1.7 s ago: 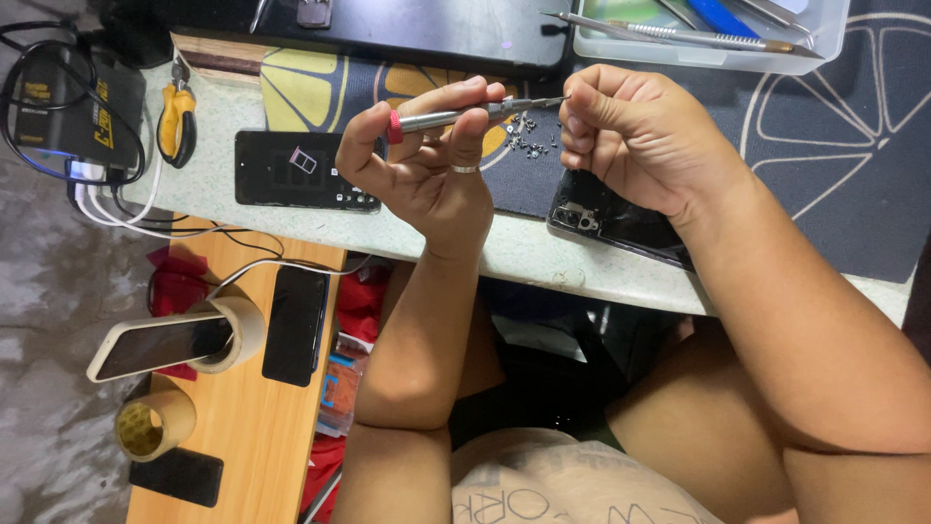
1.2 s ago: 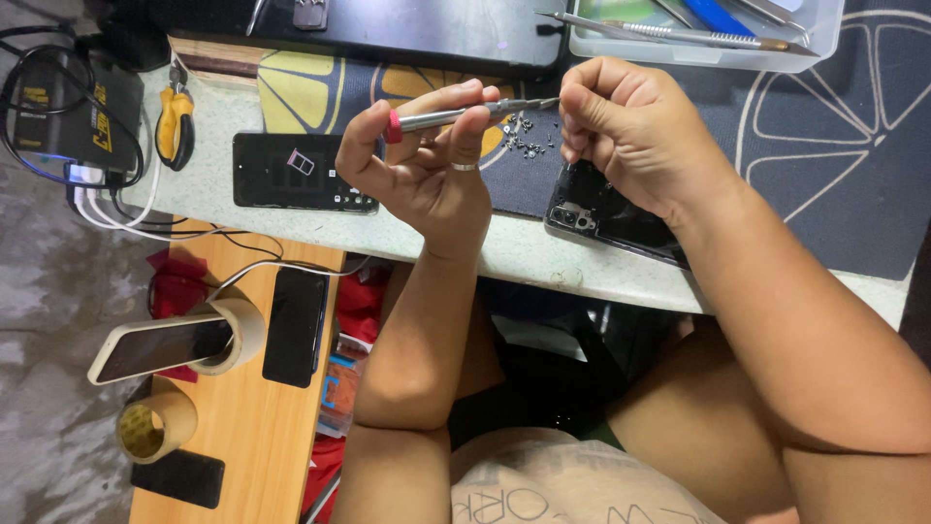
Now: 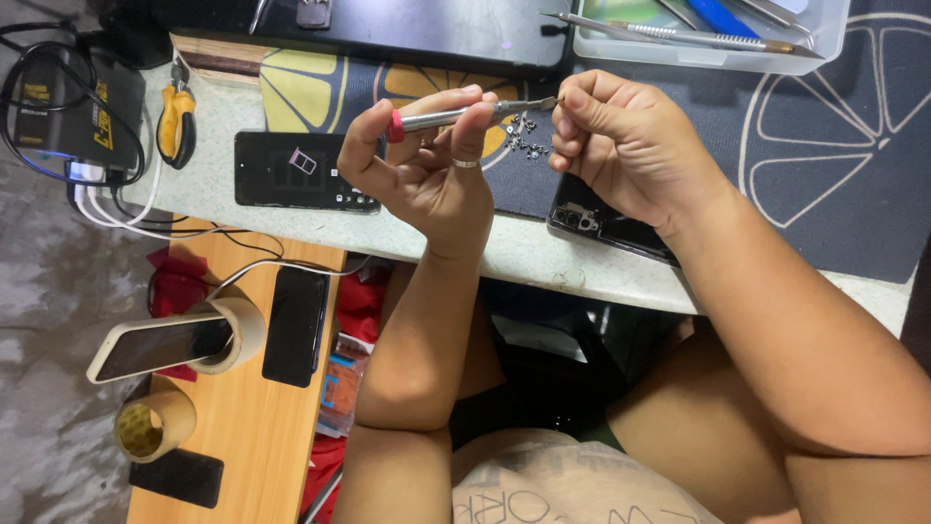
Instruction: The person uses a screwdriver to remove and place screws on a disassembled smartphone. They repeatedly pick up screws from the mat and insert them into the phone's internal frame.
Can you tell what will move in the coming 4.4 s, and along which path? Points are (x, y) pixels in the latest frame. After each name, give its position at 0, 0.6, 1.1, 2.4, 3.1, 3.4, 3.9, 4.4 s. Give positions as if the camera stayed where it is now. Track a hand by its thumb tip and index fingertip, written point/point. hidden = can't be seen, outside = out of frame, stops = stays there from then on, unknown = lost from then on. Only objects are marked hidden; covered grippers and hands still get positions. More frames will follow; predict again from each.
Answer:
silver precision screwdriver with red cap: (465, 114) (463, 116) (468, 117) (491, 110) (552, 129) (556, 128) (568, 128) (571, 129)
tiny phone screw: (559, 99) (561, 98) (562, 99) (577, 108) (587, 156) (585, 161) stops
left hand: (482, 113)/(392, 113) (479, 117)/(387, 116) (482, 115)/(389, 110) (511, 121)/(418, 89) (568, 142)/(530, 96) (576, 136)/(551, 92) (590, 132)/(570, 82) (590, 137)/(576, 88)
right hand: (575, 85)/(565, 104) (575, 88)/(570, 104) (577, 88)/(572, 106) (602, 97)/(587, 114) (590, 282)/(590, 206) stops

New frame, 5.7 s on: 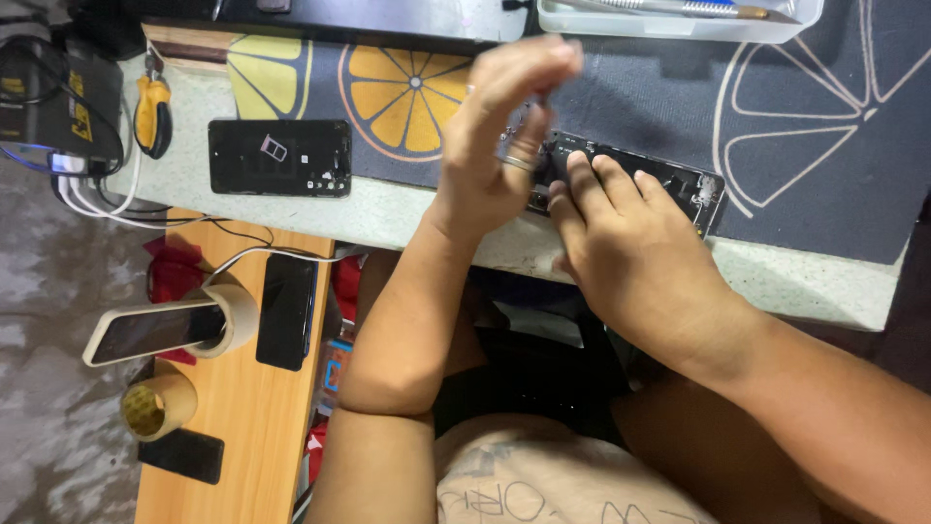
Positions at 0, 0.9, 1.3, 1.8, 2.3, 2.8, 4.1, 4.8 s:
silver precision screwdriver with red cap: (541, 102) (543, 105) (516, 100) (468, 76) (380, 78) (378, 86) (373, 113) (392, 120)
left hand: (556, 95)/(558, 51) (552, 103)/(553, 54) (538, 100)/(514, 59) (497, 74)/(408, 11) (384, 69)/(299, 47) (362, 65)/(285, 53) (394, 110)/(318, 83) (414, 108)/(341, 74)
right hand: (562, 260)/(564, 183) (563, 252)/(560, 177) (568, 251)/(562, 177) (568, 172)/(579, 150) (543, 109)/(551, 108) (519, 90)/(513, 84) (514, 124)/(526, 116) (527, 126)/(532, 105)

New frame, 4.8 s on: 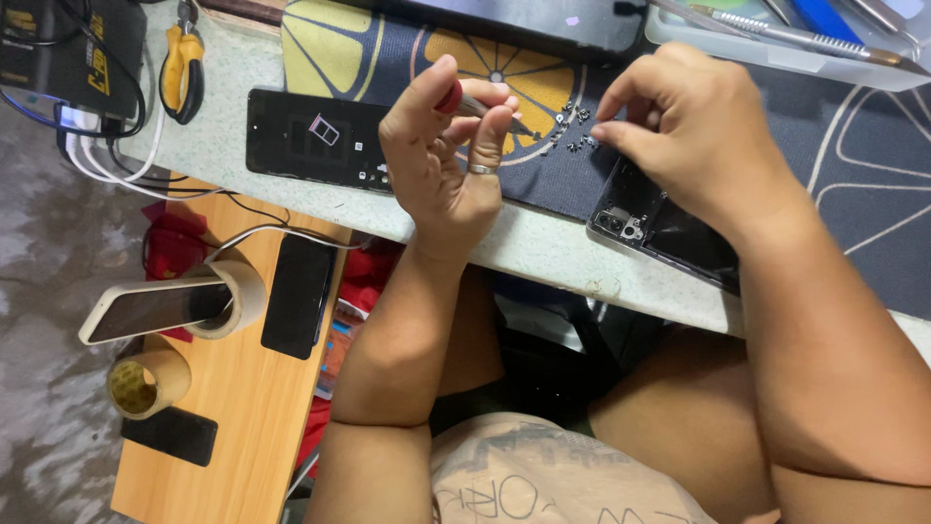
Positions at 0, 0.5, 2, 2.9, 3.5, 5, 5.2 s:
silver precision screwdriver with red cap: (483, 112) (478, 113) (479, 109) (481, 108) (477, 103) (520, 89) (523, 89)
left hand: (506, 101)/(441, 50) (503, 99)/(434, 54) (502, 98)/(434, 54) (501, 105)/(434, 64) (498, 102)/(433, 60) (538, 98)/(453, 49) (542, 97)/(462, 54)
right hand: (602, 134)/(613, 112) (615, 113)/(631, 100) (636, 123)/(640, 105) (604, 141)/(614, 138) (607, 126)/(624, 119) (616, 107)/(662, 45) (615, 107)/(660, 45)

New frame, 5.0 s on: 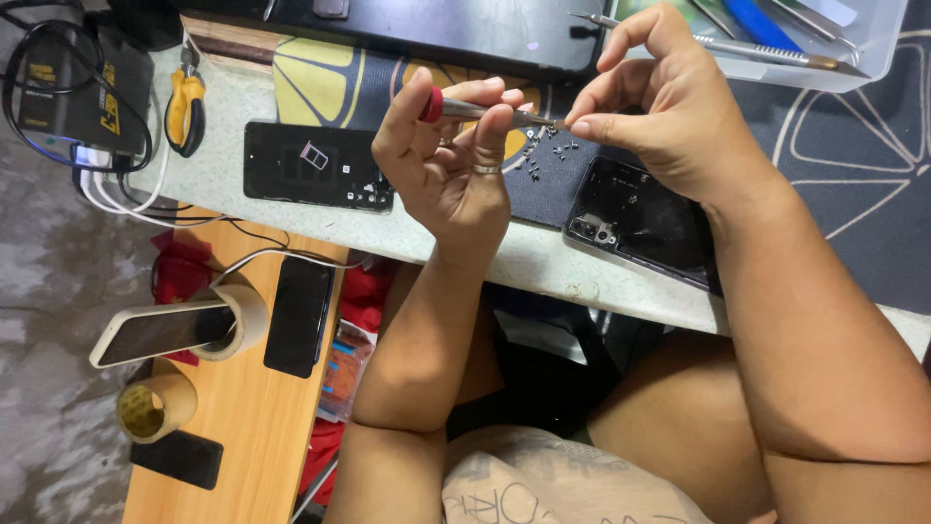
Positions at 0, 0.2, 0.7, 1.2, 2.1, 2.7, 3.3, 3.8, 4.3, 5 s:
silver precision screwdriver with red cap: (484, 112) (487, 112) (502, 114) (488, 110) (570, 143) (590, 142) (599, 145) (649, 144) (638, 133) (641, 144)
tiny phone screw: (567, 125) (565, 123) (569, 117) (565, 111) (602, 165) hidden hidden hidden hidden hidden
left hand: (503, 119)/(421, 81) (506, 118)/(430, 85) (528, 128)/(435, 87) (522, 118)/(418, 84) (579, 155)/(547, 104) (594, 151)/(587, 108) (601, 152)/(605, 113) (650, 142)/(679, 96) (640, 131)/(662, 86) (644, 137)/(665, 91)
right hand: (581, 123)/(616, 67) (580, 123)/(615, 67) (583, 118)/(624, 64) (586, 111)/(624, 60) (590, 290)/(597, 211) (600, 302)/(602, 213) (598, 302)/(603, 210) (598, 308)/(602, 219) stops

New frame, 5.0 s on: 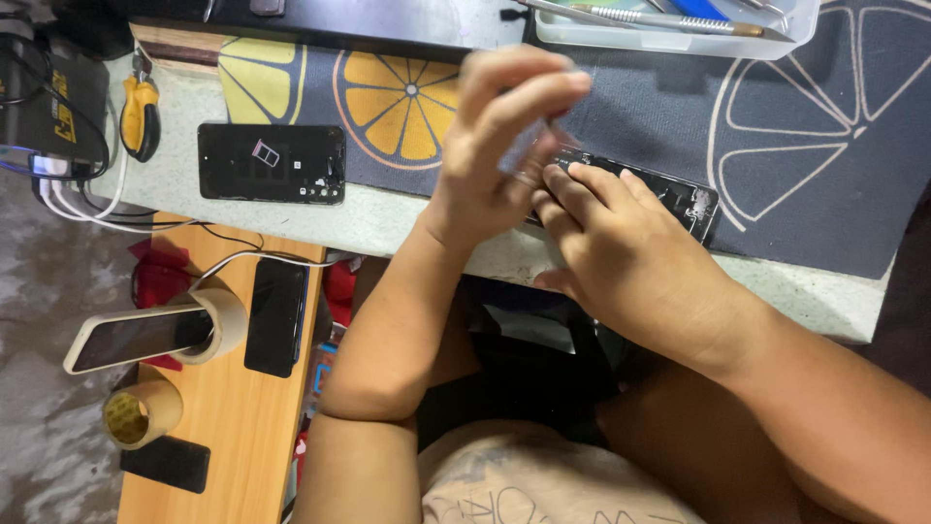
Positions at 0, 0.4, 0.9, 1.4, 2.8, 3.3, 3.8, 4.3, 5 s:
silver precision screwdriver with red cap: (553, 125) (548, 121) (550, 122) (545, 128) (399, 90) (404, 94) (403, 97) (405, 93) (406, 103)
tiny phone screw: hidden hidden hidden hidden hidden hidden hidden (505, 136) (518, 106)
left hand: (559, 118)/(563, 70) (561, 115)/(562, 70) (551, 123)/(567, 80) (550, 127)/(560, 87) (427, 91)/(344, 51) (435, 94)/(352, 54) (440, 103)/(354, 57) (441, 100)/(354, 53) (435, 115)/(342, 80)
right hand: (548, 288)/(545, 204) (547, 285)/(543, 198) (547, 282)/(542, 194) (542, 276)/(546, 203) (534, 145)/(544, 138) (526, 145)/(532, 145) (519, 139)/(537, 143) (510, 143)/(523, 142) (526, 106)/(531, 105)

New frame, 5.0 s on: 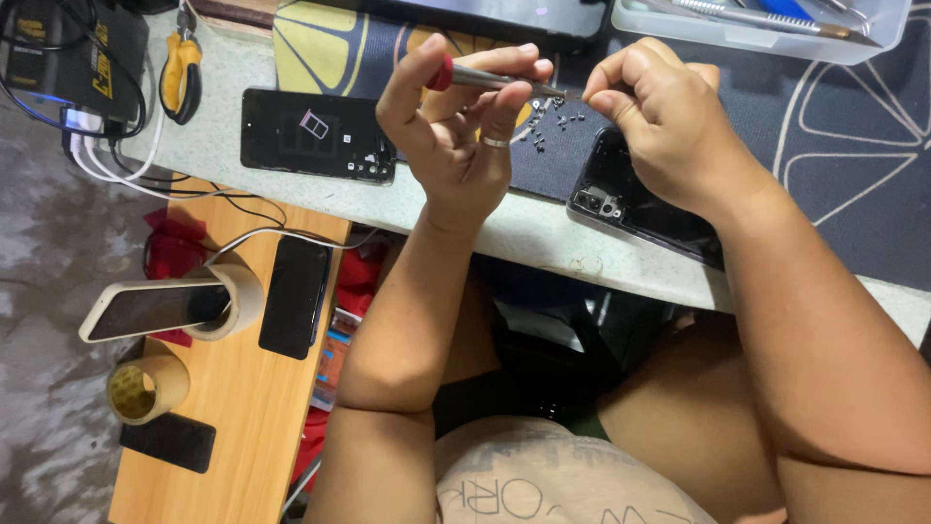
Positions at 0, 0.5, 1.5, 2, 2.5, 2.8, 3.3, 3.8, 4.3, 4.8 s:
silver precision screwdriver with red cap: (495, 82) (506, 84) (511, 75) (512, 74) (609, 105) (622, 103) (630, 106) (653, 103) (683, 87) (673, 82)
left hand: (518, 98)/(437, 49) (525, 100)/(445, 48) (542, 91)/(441, 37) (544, 92)/(444, 38) (620, 114)/(611, 60) (627, 113)/(632, 57) (633, 115)/(651, 61) (668, 122)/(685, 51) (679, 98)/(717, 49) (677, 84)/(701, 40)
right hand: (592, 98)/(596, 98) (595, 95)/(598, 97) (598, 90)/(598, 94) (634, 74)/(625, 65) (622, 252)/(626, 177) (623, 258)/(633, 175) stops

